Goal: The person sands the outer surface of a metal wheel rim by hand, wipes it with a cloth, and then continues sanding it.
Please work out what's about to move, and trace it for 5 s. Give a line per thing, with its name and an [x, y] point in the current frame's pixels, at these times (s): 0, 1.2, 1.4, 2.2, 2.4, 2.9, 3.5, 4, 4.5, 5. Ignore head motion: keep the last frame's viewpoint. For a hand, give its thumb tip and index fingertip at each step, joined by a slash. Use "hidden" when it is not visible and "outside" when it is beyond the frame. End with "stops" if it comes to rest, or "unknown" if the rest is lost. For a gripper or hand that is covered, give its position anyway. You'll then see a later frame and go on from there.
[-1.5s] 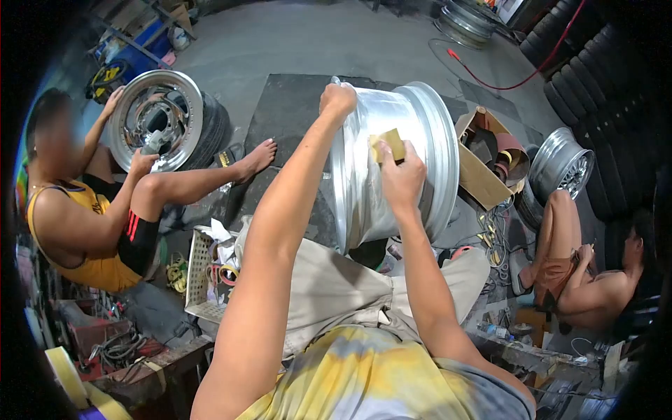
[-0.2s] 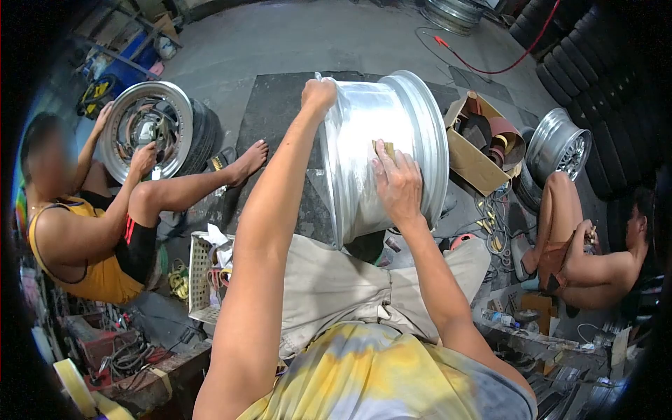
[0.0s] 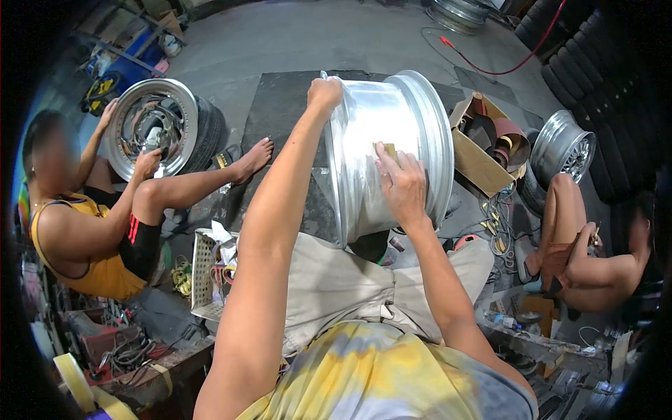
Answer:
folded yellowish sandpaper: [388, 153] [355, 147] [352, 124] [358, 146] [351, 123] [352, 139] [358, 150] [359, 125] [362, 147] [358, 129]
right hand: [380, 164]/[381, 144] [354, 158]/[352, 139] [349, 141]/[347, 122] [359, 157]/[352, 139] [359, 144]/[348, 120] [356, 154]/[348, 134] [356, 162]/[352, 144] [352, 136]/[352, 119] [356, 148]/[356, 135] [355, 137]/[354, 125]

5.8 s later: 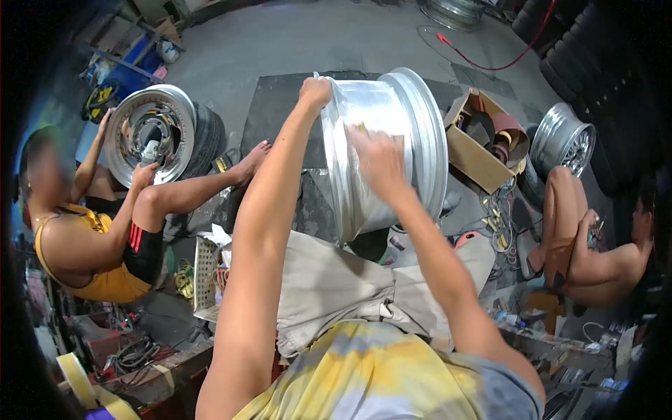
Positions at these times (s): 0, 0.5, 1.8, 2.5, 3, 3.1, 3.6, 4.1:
folded yellowish sandpaper: [357, 132] [362, 167] [428, 199] [436, 206] [432, 206] [432, 204] [419, 202] [413, 206]
left hand: [323, 74]/[319, 86] [323, 73]/[320, 81] [377, 156]/[372, 120] [387, 162]/[373, 131] [359, 128]/[347, 102] [369, 158]/[361, 121] [398, 140]/[383, 105] [385, 175]/[391, 160]
right hand: [362, 147]/[353, 129] [371, 180]/[357, 162] [428, 201]/[434, 200] [428, 204]/[425, 203] [427, 207]/[429, 204] [427, 205]/[431, 201] [410, 209]/[419, 190] [407, 209]/[411, 192]

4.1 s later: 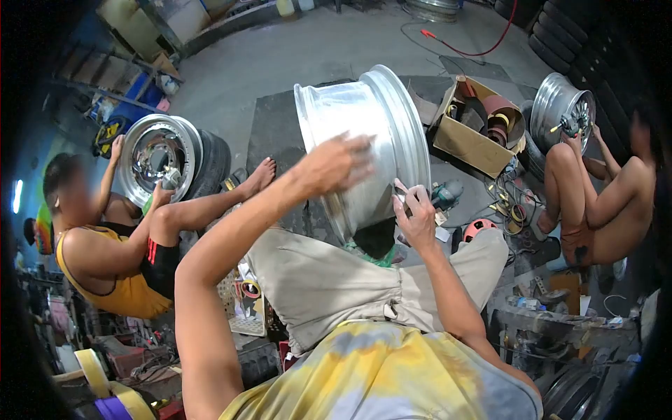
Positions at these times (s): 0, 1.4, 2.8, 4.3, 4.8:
folded yellowish sandpaper: [401, 195] [331, 131] [339, 133] [353, 131] [360, 119]
left hand: [366, 169]/[371, 154] [302, 92]/[300, 103] stops
right hand: [396, 199]/[397, 182] [334, 142]/[333, 125] [338, 139]/[340, 130] [351, 138]/[348, 125] [358, 128]/[357, 116]

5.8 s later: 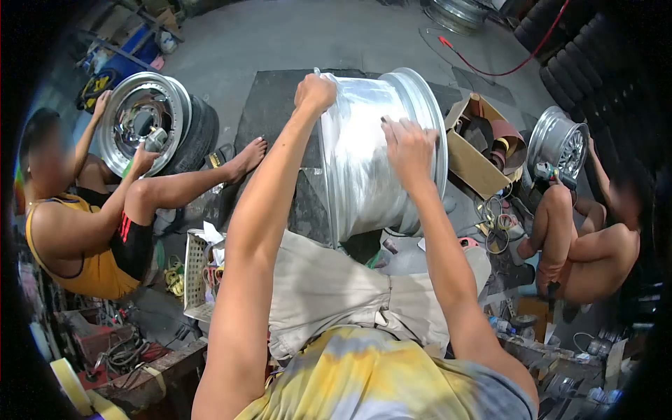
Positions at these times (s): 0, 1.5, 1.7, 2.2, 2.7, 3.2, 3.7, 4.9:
folded yellowish sandpaper: [387, 126] [377, 127] [363, 149] [350, 127] [352, 156] [350, 148] [345, 118] [351, 133]
right hand: [387, 130]/[387, 120] [376, 146]/[369, 129] [368, 159]/[360, 142] [355, 141]/[353, 125] [348, 162]/[351, 150] [349, 156]/[352, 141] [350, 130]/[352, 113] [357, 139]/[358, 130]

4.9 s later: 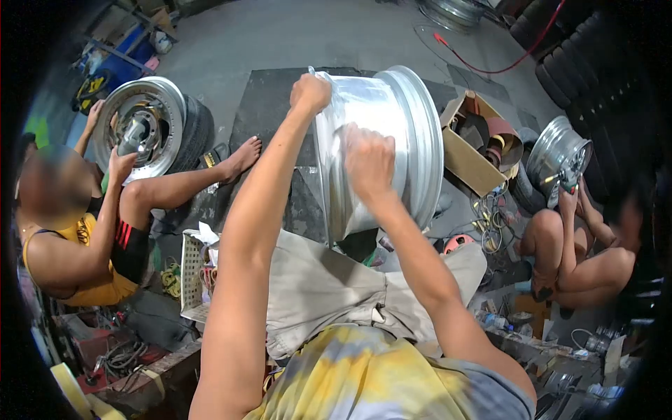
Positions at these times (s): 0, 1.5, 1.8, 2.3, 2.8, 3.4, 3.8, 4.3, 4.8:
folded yellowish sandpaper: [345, 133] [375, 182] [365, 172] [361, 160] [362, 173] [357, 156] [361, 177] [354, 152] [358, 164]
left hand: [320, 76]/[314, 86] [320, 102]/[317, 120] [321, 102]/[319, 121] [324, 102]/[320, 120] [323, 101]/[319, 118] [322, 101]/[318, 118] [321, 101]/[317, 117] [321, 98]/[317, 114] [318, 90]/[315, 106]
right hand: [352, 139]/[353, 130] [371, 195]/[372, 172] [365, 185]/[366, 162] [356, 172]/[362, 150] [360, 185]/[365, 161] [355, 174]/[357, 151] [355, 192]/[360, 169] [358, 167]/[358, 144] [362, 172]/[359, 149]

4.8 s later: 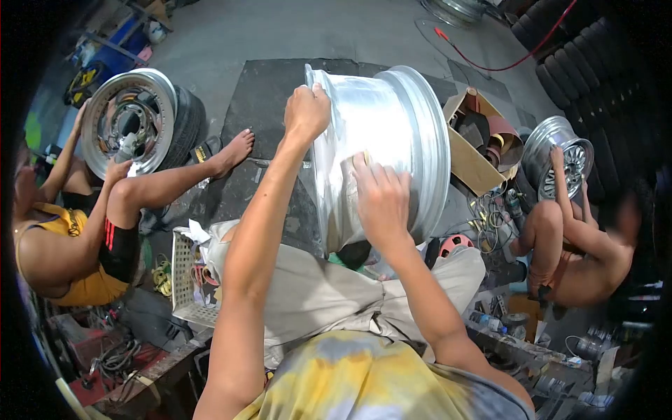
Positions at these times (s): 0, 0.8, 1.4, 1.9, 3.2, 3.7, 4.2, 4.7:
folded yellowish sandpaper: [357, 164] [363, 124] [364, 122] [363, 133] [372, 127] [367, 146] [352, 126] [361, 163]
left hand: [316, 82]/[311, 100] [319, 70]/[314, 81] [321, 70]/[313, 83] [320, 71]/[311, 78] [319, 69]/[311, 71] [319, 71]/[310, 72] stops
right hand: [361, 172]/[359, 148] [367, 134]/[364, 122] [367, 134]/[364, 131] [364, 135]/[365, 139] [376, 140]/[370, 132] [370, 162]/[366, 139] [352, 144]/[349, 121] [365, 178]/[365, 157]

